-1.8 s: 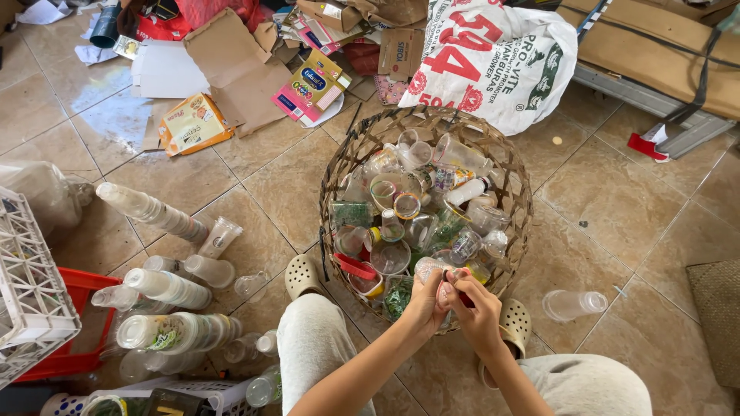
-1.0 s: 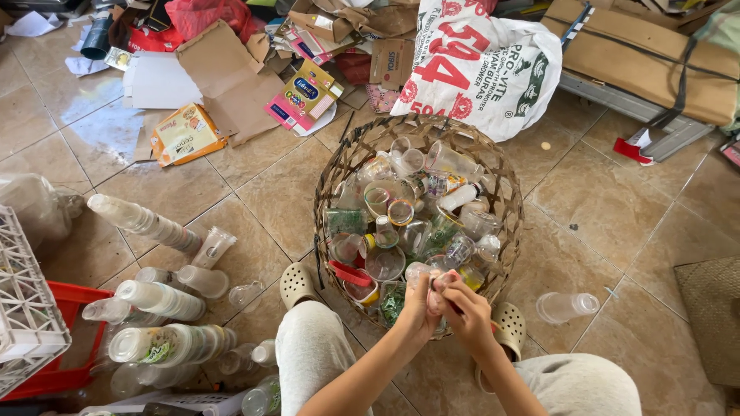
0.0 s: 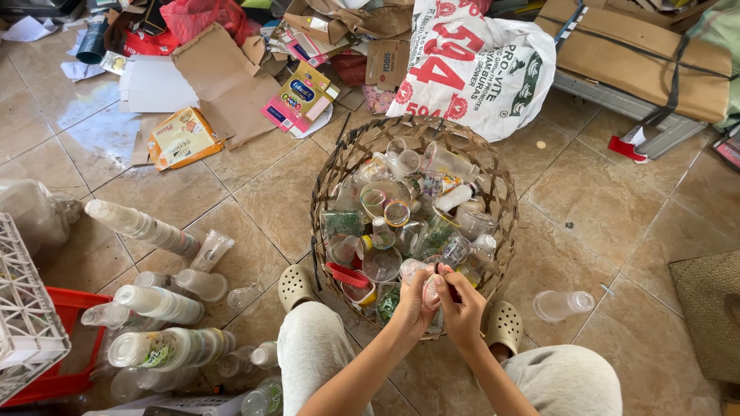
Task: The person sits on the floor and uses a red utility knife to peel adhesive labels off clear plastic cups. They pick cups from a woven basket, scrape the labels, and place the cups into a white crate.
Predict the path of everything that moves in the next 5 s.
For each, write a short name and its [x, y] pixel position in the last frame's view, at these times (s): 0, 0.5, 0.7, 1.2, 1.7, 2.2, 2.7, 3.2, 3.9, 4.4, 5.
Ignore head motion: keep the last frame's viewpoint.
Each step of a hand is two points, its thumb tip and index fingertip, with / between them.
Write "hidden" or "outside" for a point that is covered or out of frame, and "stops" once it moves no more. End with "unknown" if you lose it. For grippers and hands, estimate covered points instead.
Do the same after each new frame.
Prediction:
clear plastic cup: [421, 281] [425, 271] [426, 270] [415, 271] [410, 271] [411, 268] [408, 269] stops
red utility knife: [454, 295] [448, 303] [448, 304] [439, 298] [437, 298] [436, 301] [432, 299] [435, 293] [440, 294] [436, 300] [438, 295]
left hand: [431, 270]/[430, 269] [419, 266]/[428, 260] [421, 262]/[422, 252] [418, 263]/[431, 269] [415, 265]/[426, 265] [417, 263]/[430, 264] [410, 262]/[423, 265] [413, 265]/[423, 264] stops
right hand: [437, 282]/[440, 278] [427, 294]/[430, 285] [428, 294]/[430, 285] [420, 287]/[424, 283] [413, 294]/[417, 287] [414, 289]/[417, 282] [411, 289]/[415, 287] [418, 286]/[420, 280] [421, 285]/[424, 280] [416, 294]/[418, 291] [421, 286]/[423, 281]

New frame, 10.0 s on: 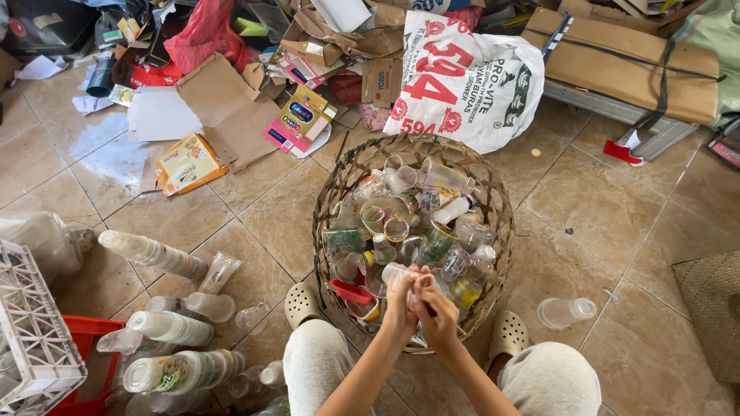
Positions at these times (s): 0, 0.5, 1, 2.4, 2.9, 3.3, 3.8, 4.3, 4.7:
clear plastic cup: [405, 282] [403, 282] [403, 281] [405, 275] [403, 292] [399, 333] [394, 326] [395, 313] [392, 310]
red utility knife: [430, 310] [436, 300] [438, 296] [446, 298] [438, 313] [442, 369] [453, 380] [445, 364] [439, 352]
left hand: [414, 277]/[417, 271] [412, 275]/[416, 272] [411, 273]/[418, 269] [411, 268]/[410, 259] [413, 282]/[405, 283] [416, 322]/[398, 318] [400, 328]/[394, 321] [402, 312]/[388, 312] [396, 304]/[389, 315]
right hand: [412, 298]/[412, 295] [421, 291]/[418, 284] [425, 287]/[420, 279] [417, 301]/[425, 289] [412, 317]/[418, 307] [411, 345]/[413, 338] [422, 348]/[435, 326] [421, 340]/[428, 324] [419, 338]/[424, 324]

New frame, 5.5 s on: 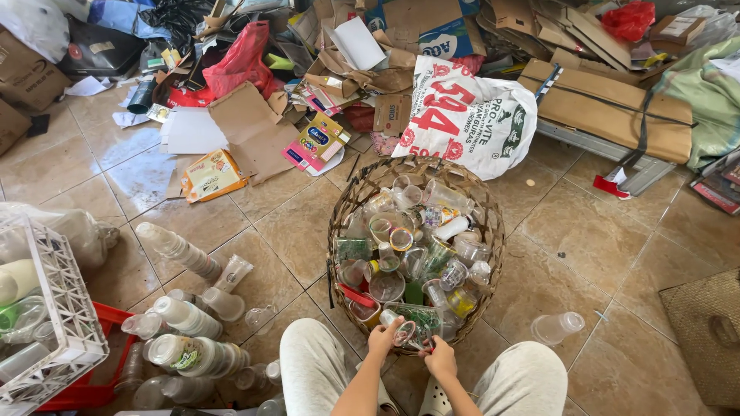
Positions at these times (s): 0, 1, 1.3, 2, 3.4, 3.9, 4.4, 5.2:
clear plastic cup: [398, 326] [397, 328] [396, 328] [395, 326] [391, 317] [392, 322] [397, 342] [394, 277]
red utility knife: [436, 359] [442, 376] [442, 376] [445, 372] [433, 352] [432, 345] [433, 359] [461, 344]
left hand: [400, 318]/[394, 332] [399, 320]/[393, 330] [399, 321]/[393, 333] [399, 319]/[395, 328] [396, 314]/[387, 319] [398, 321]/[387, 321] [408, 338]/[390, 349] [399, 265]/[395, 274]
right hand: [425, 356]/[425, 346] [421, 357]/[424, 348] [420, 357]/[426, 343] [420, 354]/[428, 336] [419, 344]/[422, 338] [421, 344]/[422, 337] [422, 359]/[420, 362] [453, 300]/[446, 304]

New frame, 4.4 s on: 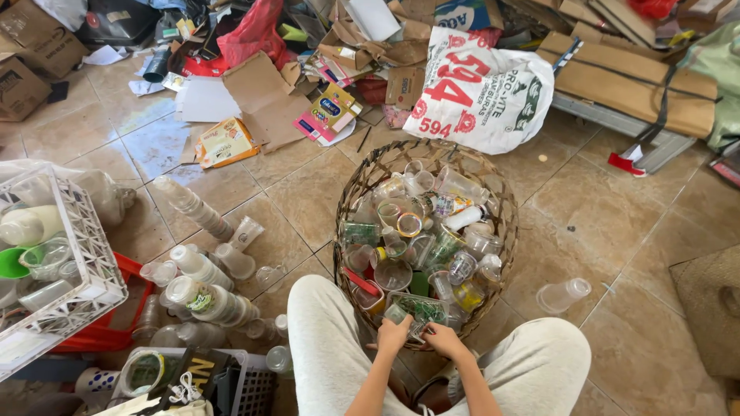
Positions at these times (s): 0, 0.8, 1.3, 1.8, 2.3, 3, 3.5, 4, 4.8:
clear plastic cup: [400, 318] [400, 252] [425, 264] [426, 278] [421, 279] [414, 283] [417, 282] [421, 284] [406, 294]
red utility knife: [435, 335] [462, 320] [464, 320] [473, 320] [470, 325] [467, 327] [474, 322] [469, 329] [456, 334]
left hand: [411, 315]/[392, 325] [405, 241]/[401, 250] [422, 258]/[421, 243] [426, 267]/[424, 259] [410, 263]/[416, 255] [399, 262]/[409, 258] [400, 258]/[414, 255] [409, 275]/[407, 248] [381, 267]/[384, 254]
right hand: [423, 335]/[421, 337] [456, 278]/[450, 282] [441, 313]/[437, 295] [450, 306]/[452, 298] [442, 317]/[443, 310] [439, 319]/[446, 320] [448, 314]/[455, 312] [443, 323]/[444, 314] [430, 328]/[430, 319]

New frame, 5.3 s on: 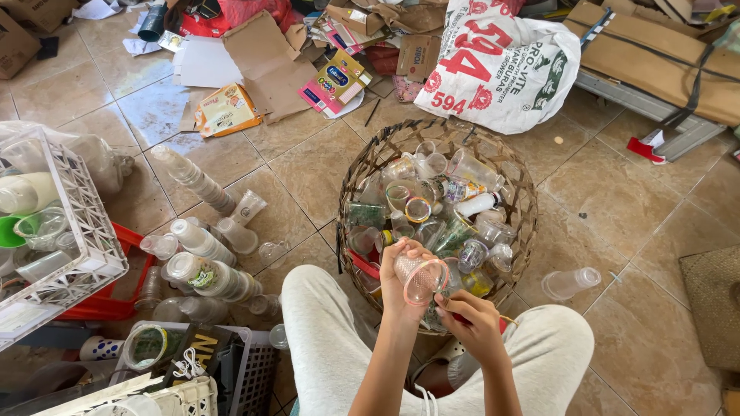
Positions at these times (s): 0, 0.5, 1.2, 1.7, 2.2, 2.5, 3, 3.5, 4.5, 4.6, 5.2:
clear plastic cup: [421, 276] [421, 270] [422, 270] [417, 270] [421, 273] [423, 274] [429, 277] [428, 276] [432, 286] [444, 292] [399, 265]
red utility knife: [465, 318] [466, 309] [469, 310] [466, 314] [470, 308] [473, 308] [478, 307] [479, 305] [488, 302] [510, 302] [476, 299]
left hand: [399, 245]/[399, 241] [403, 242]/[405, 244] [405, 241]/[406, 245] [396, 244]/[397, 247] [404, 245]/[406, 247] [404, 249]/[405, 250] [415, 248]/[418, 251] [413, 246]/[416, 252] [419, 252]/[422, 251] [429, 256]/[430, 259] [377, 239]/[381, 241]
right hand: [437, 311]/[442, 308] [436, 300]/[440, 297] [441, 304]/[443, 296] [437, 309]/[437, 301] [443, 299]/[446, 291] [448, 301]/[450, 297] [451, 299]/[451, 289] [451, 295]/[452, 290] [467, 287]/[466, 290] [489, 288]/[489, 283] [452, 292]/[446, 282]

